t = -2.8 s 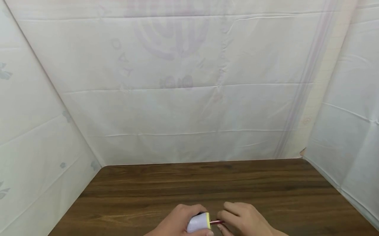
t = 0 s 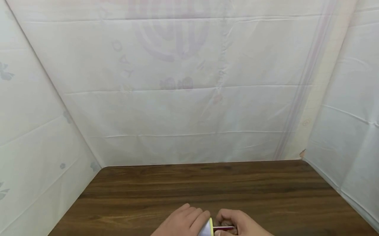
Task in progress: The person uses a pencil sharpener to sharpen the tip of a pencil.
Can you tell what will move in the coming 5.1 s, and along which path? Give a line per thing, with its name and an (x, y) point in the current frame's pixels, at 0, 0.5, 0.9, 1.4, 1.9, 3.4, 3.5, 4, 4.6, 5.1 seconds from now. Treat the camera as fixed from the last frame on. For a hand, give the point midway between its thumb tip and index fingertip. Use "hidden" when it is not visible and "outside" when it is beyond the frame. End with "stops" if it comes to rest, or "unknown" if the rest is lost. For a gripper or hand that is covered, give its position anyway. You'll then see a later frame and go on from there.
lavender pencil sharpener with yellow lid: (206, 229) (200, 226) (202, 230) (209, 230) (200, 222) (203, 198) (202, 195) (199, 190) (200, 189) (202, 192)
red striped pencil: (226, 228) (218, 227) (215, 234) (216, 228) (216, 222) (225, 196) (225, 194) (214, 189) (220, 189) (224, 191)
left hand: (209, 231) (208, 229) outside (211, 232) (207, 225) (208, 199) (207, 196) (202, 190) (204, 191) (205, 195)
right hand: (212, 232) (212, 224) (213, 233) (213, 232) (211, 224) (211, 201) (210, 197) (209, 189) (208, 193) (209, 196)

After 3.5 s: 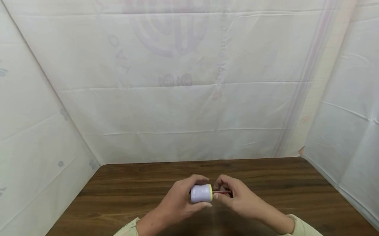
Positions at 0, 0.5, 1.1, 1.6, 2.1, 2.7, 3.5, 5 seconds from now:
red striped pencil: (224, 192) (213, 187) (219, 187) (223, 188) (217, 186) (214, 194) (222, 195) (214, 195)
left hand: (206, 194) (202, 188) (204, 189) (204, 192) (202, 188) (203, 195) (206, 201) (203, 198)
right hand: (209, 195) (208, 187) (207, 190) (209, 193) (208, 187) (212, 194) (209, 203) (206, 196)

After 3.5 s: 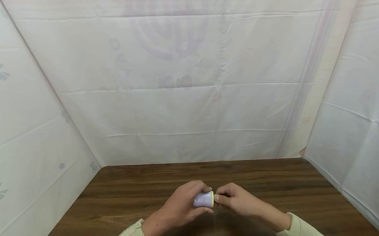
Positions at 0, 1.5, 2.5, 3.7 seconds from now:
lavender pencil sharpener with yellow lid: (204, 200) (200, 196) (194, 194) hidden
red striped pencil: (223, 197) (214, 196) (222, 194) hidden
left hand: (206, 203) (203, 200) (197, 196) unknown
right hand: (209, 205) (206, 198) (218, 198) unknown

